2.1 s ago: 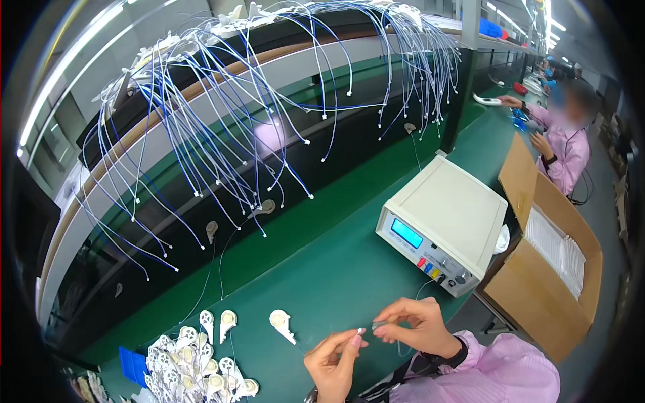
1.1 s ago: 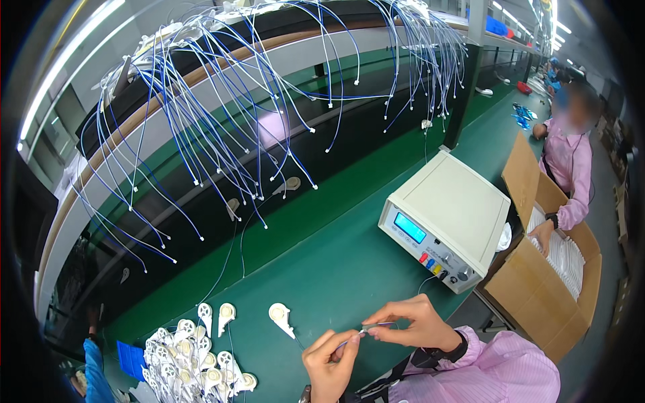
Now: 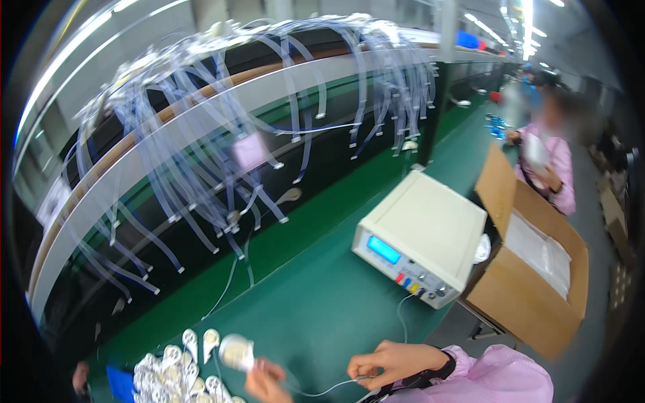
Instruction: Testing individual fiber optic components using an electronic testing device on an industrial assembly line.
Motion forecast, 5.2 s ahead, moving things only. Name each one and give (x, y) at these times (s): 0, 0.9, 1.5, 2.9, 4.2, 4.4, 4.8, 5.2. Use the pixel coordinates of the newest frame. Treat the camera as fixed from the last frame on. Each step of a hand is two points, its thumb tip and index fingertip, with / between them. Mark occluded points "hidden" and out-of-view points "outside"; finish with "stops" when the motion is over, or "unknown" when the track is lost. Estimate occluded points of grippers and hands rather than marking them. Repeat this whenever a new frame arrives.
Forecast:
thin grey test lead: (365, 377) (402, 318) (413, 315) (421, 214) (357, 227) stops
white wired component: (237, 353) (193, 280) (181, 253) stops
white wired component: (291, 195) (291, 195) (291, 195) (291, 195) (291, 195) (377, 138) (377, 137) (412, 137)
white wired component: (234, 219) (234, 219) (234, 219) (310, 231) (307, 236) (308, 234) (305, 234) (327, 232)
right hand: (362, 385)/(357, 378) (357, 395)/(357, 390) (372, 353)/(361, 348) (392, 178)/(391, 184) (353, 181)/(366, 182) (362, 190)/(377, 192) (371, 177)/(379, 171) (354, 155)/(353, 146)

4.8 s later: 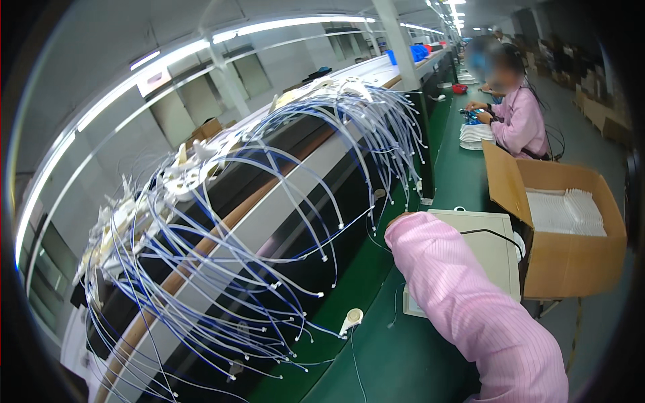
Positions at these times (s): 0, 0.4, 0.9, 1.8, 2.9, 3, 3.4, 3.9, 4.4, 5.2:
thin grey test lead: (395, 307) (395, 307) (391, 337) outside (459, 372) (483, 332) (485, 334) (482, 333) (467, 372) (467, 376)
white wired component: (236, 369) (236, 369) (236, 369) (236, 369) (236, 369) (236, 369) (236, 369) (295, 292) (304, 331) (306, 360)
white wired component: (379, 194) (410, 178) (366, 214) (288, 270) (288, 270) (288, 270) (302, 273) (312, 296) (307, 364) (310, 375)
white wired component: (352, 320) (374, 310) (348, 333) outside stops
white wired component: (247, 358) (247, 358) (247, 358) (247, 358) (247, 358) (247, 358) (247, 358) (247, 358) (261, 348) (276, 393)
left hand: outside outside outside outside (331, 319)/(328, 339) (330, 290)/(319, 309) (301, 310)/(298, 308) (291, 332)/(287, 326) (268, 386)/(252, 384) (264, 371)/(269, 391)
right hand: (385, 229)/(390, 220) (361, 216)/(355, 207) (404, 310)/(401, 305) (469, 397)/(464, 400) (479, 376)/(475, 375) (480, 376)/(477, 376) (482, 379)/(477, 379) (482, 370)/(479, 370) (482, 365)/(480, 365) (482, 358)/(478, 357)

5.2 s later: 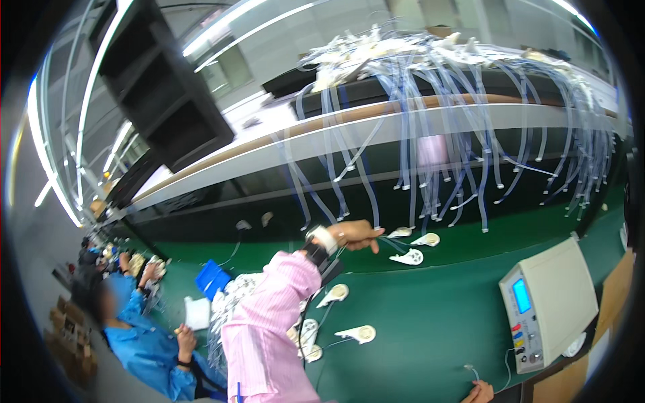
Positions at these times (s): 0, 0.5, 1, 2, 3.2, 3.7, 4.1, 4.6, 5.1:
thin grey test lead: (474, 372) (476, 372) (469, 365) (469, 358) (459, 355) (440, 363) (436, 369) (428, 366) (432, 400)
white wired component: (427, 240) (321, 271) hidden hidden hidden hidden hidden hidden hidden
white wired component: (409, 258) (322, 286) hidden hidden hidden hidden hidden hidden hidden
white wired component: (360, 333) (360, 333) (360, 333) (328, 324) (339, 324) stops
white wired component: (401, 233) (317, 267) hidden hidden hidden hidden hidden hidden hidden
white wired component: (267, 219) (267, 219) (267, 219) (267, 219) (365, 234) (422, 262) (427, 263) (435, 260) (451, 267)
left hand: (383, 228)/(369, 244) (270, 263)/(264, 284) (249, 351)/(247, 352) (301, 329)/(307, 317) (386, 267)/(384, 263) (407, 358)/(412, 356) (420, 365)/(419, 364) (415, 362)/(417, 361) (409, 347)/(411, 338)
right hand: (477, 385)/(478, 381) (481, 388)/(480, 385) (479, 382)/(476, 381) (477, 376)/(474, 375) (459, 358)/(457, 352) (447, 368)/(448, 352) (433, 370)/(435, 364) (423, 371)/(424, 362) outside/(431, 396)

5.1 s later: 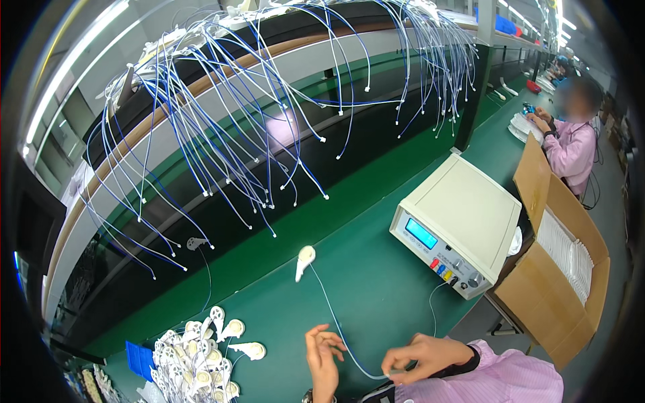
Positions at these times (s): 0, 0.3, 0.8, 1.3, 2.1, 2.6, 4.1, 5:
thin grey test lead: (393, 376) (439, 386) (442, 321) (440, 314) (407, 328) (401, 336) (353, 340) (379, 394)
white wired component: (305, 259) (334, 293) hidden hidden (383, 120) stops
white wired component: (197, 243) (197, 243) (197, 243) (197, 243) (197, 243) (237, 233) (296, 243) (307, 301)
left hand: (331, 340)/(329, 329) (309, 327)/(330, 324) outside/(311, 398) outside (257, 267)/(248, 262) (258, 298)/(264, 299) (338, 338)/(341, 338) (292, 298)/(307, 296)
right hand: (395, 379)/(390, 373) (437, 396)/(436, 392) (436, 394)/(430, 390) (410, 385)/(407, 383) (403, 324)/(395, 313) (394, 331)/(389, 328) (350, 346)/(343, 340) outside

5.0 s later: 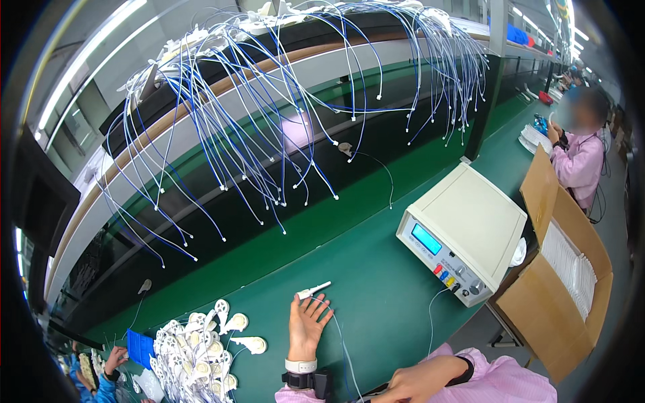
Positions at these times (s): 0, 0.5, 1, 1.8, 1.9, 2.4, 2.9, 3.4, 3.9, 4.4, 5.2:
thin grey test lead: (375, 394) (435, 330) (435, 315) (387, 380) (386, 379) (384, 370) (402, 337) (404, 328) stops
white wired component: (312, 291) (301, 323) hidden hidden hidden (306, 306) (257, 233) (260, 234) (260, 234) hidden hidden
left hand: (297, 296)/(312, 296) (315, 335)/(319, 329) outside outside outside (314, 331)/(321, 336) (263, 237)/(275, 240) (342, 328)/(348, 314) outside/(126, 175) (89, 342)/(149, 197) (124, 79)/(241, 17)
right hand: outside outside outside/(383, 397) (383, 392)/(381, 388) (381, 387)/(381, 383) (378, 376)/(374, 370) (399, 341)/(390, 340) (400, 333)/(394, 331) stops

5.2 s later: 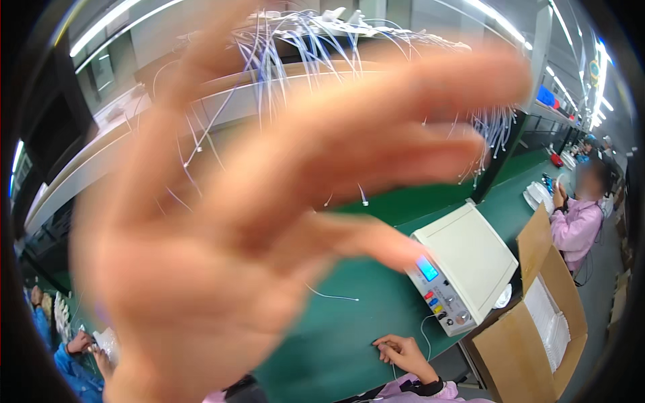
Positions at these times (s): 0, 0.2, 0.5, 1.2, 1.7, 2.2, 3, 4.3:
thin grey test lead: (383, 345) (383, 345) (383, 345) (382, 346) (382, 342) (382, 342) (384, 341) (363, 347)
white wired component: hidden hidden hidden (391, 199) (426, 189) stops
white wired component: (232, 222) (232, 222) (232, 222) (232, 222) (232, 222) (232, 222) (333, 212) (316, 262)
left hand: (255, 24)/(373, 29) (283, 44)/(394, 52) (273, 82)/(419, 96) (328, 274)/(334, 265) (321, 244)/(321, 225) (217, 261)/(216, 256) (207, 265)/(212, 272) (347, 349)/(344, 351)
right hand: (382, 348)/(376, 347) (388, 349)/(383, 347) (381, 348)/(376, 346) (380, 348)/(375, 343) (379, 346)/(374, 341) (380, 345)/(376, 341) (382, 345)/(378, 340) (357, 353)/(352, 347)

